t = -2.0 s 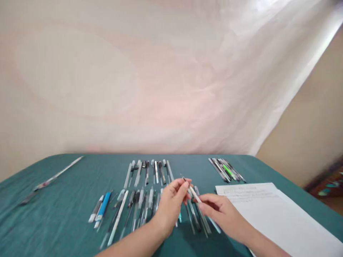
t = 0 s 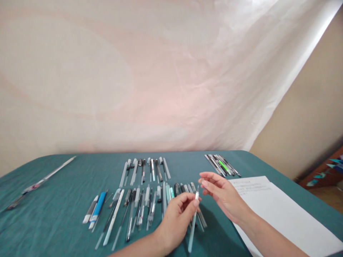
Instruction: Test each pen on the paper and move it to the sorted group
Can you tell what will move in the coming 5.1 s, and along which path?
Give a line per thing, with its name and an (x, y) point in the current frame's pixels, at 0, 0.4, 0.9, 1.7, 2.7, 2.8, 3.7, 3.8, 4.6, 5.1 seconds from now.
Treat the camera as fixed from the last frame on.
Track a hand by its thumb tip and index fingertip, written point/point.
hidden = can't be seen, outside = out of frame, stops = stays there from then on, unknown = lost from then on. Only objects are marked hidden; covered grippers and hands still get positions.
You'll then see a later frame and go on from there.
light blue pen: (194, 221) (193, 221) (191, 221) (190, 220) (189, 219) (190, 220) (192, 219) (193, 218) (253, 175) (273, 189)
small pen tip cone: (200, 181) (199, 185) (198, 192) (198, 192) (197, 191) (197, 192) (198, 192) (195, 185) hidden hidden
left hand: (199, 202)/(202, 206) (200, 202)/(203, 206) (200, 203)/(201, 206) (199, 201)/(199, 204) (198, 201)/(200, 205) (199, 201)/(199, 206) (200, 202)/(199, 208) (197, 199)/(195, 204) (209, 237)/(217, 224) (209, 233)/(214, 217)
right hand: (205, 182)/(201, 176) (202, 188)/(198, 181) (200, 194)/(196, 188) (200, 192)/(198, 194) (199, 192)/(192, 191) (198, 193)/(194, 196) (198, 193)/(194, 197) (199, 192)/(196, 193) (233, 172)/(235, 174) (255, 187)/(258, 193)

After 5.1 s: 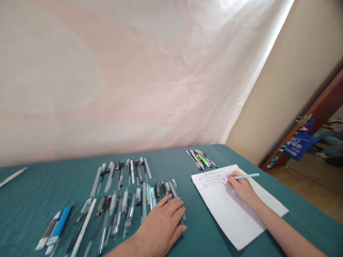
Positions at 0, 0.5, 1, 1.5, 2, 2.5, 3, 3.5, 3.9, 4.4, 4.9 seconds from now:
light blue pen: (241, 177) (241, 178) (241, 178) (241, 178) (241, 178) (241, 178) (241, 178) (241, 178) (243, 178) (211, 190) (183, 191)
right hand: (228, 177)/(230, 182) (229, 178)/(231, 183) (229, 179)/(231, 183) (229, 179)/(231, 183) (229, 179)/(231, 183) (230, 179)/(231, 183) (231, 179)/(231, 183) (231, 179)/(231, 183) (231, 178)/(233, 183) (198, 184)/(194, 181) (179, 189)/(175, 181)

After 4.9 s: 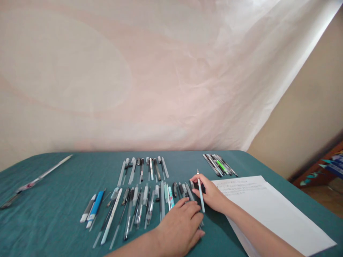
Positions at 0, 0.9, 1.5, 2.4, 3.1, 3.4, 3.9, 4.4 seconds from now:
light blue pen: (201, 193) (227, 216) (231, 252) (229, 249) (194, 205) (194, 203) (223, 159) (231, 165)
clear pen cap: hidden (191, 188) (179, 192) (185, 196) (163, 182) (165, 184) (212, 150) (223, 157)
left hand: (206, 235)/(207, 219) (195, 194)/(190, 185) (180, 190)/(176, 188) (189, 196)/(183, 193) (165, 182)/(160, 179) (166, 184)/(161, 180) (172, 190)/(168, 183) (175, 195)/(177, 192)
right hand: (196, 190)/(193, 182) (199, 202)/(196, 189) (200, 219)/(196, 220) (198, 216)/(193, 216) (201, 191)/(195, 194) (201, 204)/(201, 208) (229, 167)/(229, 171) (239, 172)/(240, 177)

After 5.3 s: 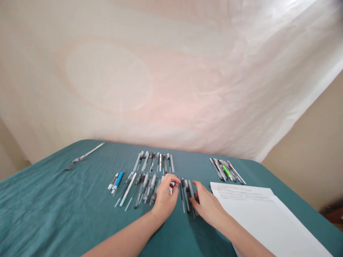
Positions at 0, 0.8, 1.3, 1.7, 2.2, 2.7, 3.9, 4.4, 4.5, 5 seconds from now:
translucent grey pen barrel: (193, 198) (203, 191) (192, 193) (198, 183) (210, 172) (198, 181) (174, 178) (173, 179) (172, 180) (173, 182)
thin pen refill: (191, 201) (202, 191) (189, 195) (178, 189) (192, 189) (190, 189) hidden hidden hidden hidden
small black pen end plug: hidden hidden hidden hidden hidden hidden (191, 192) (192, 186) (194, 185) (190, 187)
left hand: (175, 186)/(180, 185) (180, 192)/(187, 190) (188, 187)/(187, 188) (180, 177)/(183, 181) (190, 192)/(192, 196) (189, 189)/(192, 193) (176, 178)/(180, 175) (176, 181)/(176, 180) (176, 181)/(176, 181) (180, 183)/(180, 183)
right hand: (193, 198)/(192, 185) (205, 195)/(201, 184) (190, 196)/(188, 186) (199, 180)/(195, 179) (212, 171)/(208, 170) (195, 184)/(191, 184) (192, 194)/(189, 194) (195, 190)/(194, 188) (196, 188)/(196, 185) (195, 190)/(193, 190)

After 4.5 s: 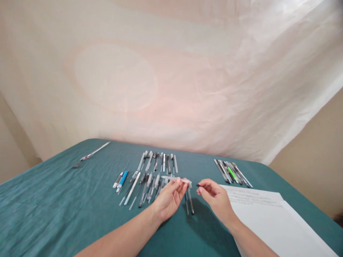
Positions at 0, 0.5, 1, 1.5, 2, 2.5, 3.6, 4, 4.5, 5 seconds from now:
left hand: (181, 181)/(181, 181) (185, 184)/(184, 183) (185, 185)/(185, 185) (186, 185)/(185, 185) (186, 185)/(186, 185) (187, 187)/(187, 187) stops
right hand: (201, 189)/(200, 186) (199, 191)/(198, 191) (199, 192)/(198, 192) (199, 193)/(197, 191) (199, 193)/(196, 190) (200, 191)/(199, 201) (198, 193)/(198, 201) (197, 194)/(195, 197) (199, 194)/(197, 201) (198, 194)/(198, 202)

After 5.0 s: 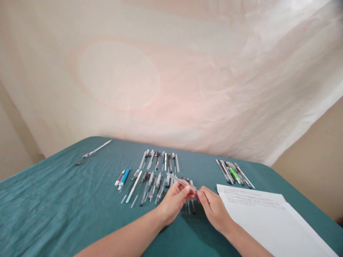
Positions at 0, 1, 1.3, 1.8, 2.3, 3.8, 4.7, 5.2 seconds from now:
translucent grey pen barrel: (182, 183) (182, 182) (189, 186) (231, 182) (286, 204) (283, 206) stops
small black pen end plug: hidden hidden (198, 205) (246, 189) (312, 207) (306, 209) stops
left hand: (189, 187)/(190, 187) (189, 187)/(189, 187) (193, 191)/(196, 195) (205, 214)/(204, 217) (201, 213)/(204, 212) stops
right hand: (200, 194)/(199, 202) (200, 190)/(198, 202) (203, 188)/(198, 180) (221, 181)/(216, 174) (265, 200)/(265, 203) (265, 203)/(266, 208) stops

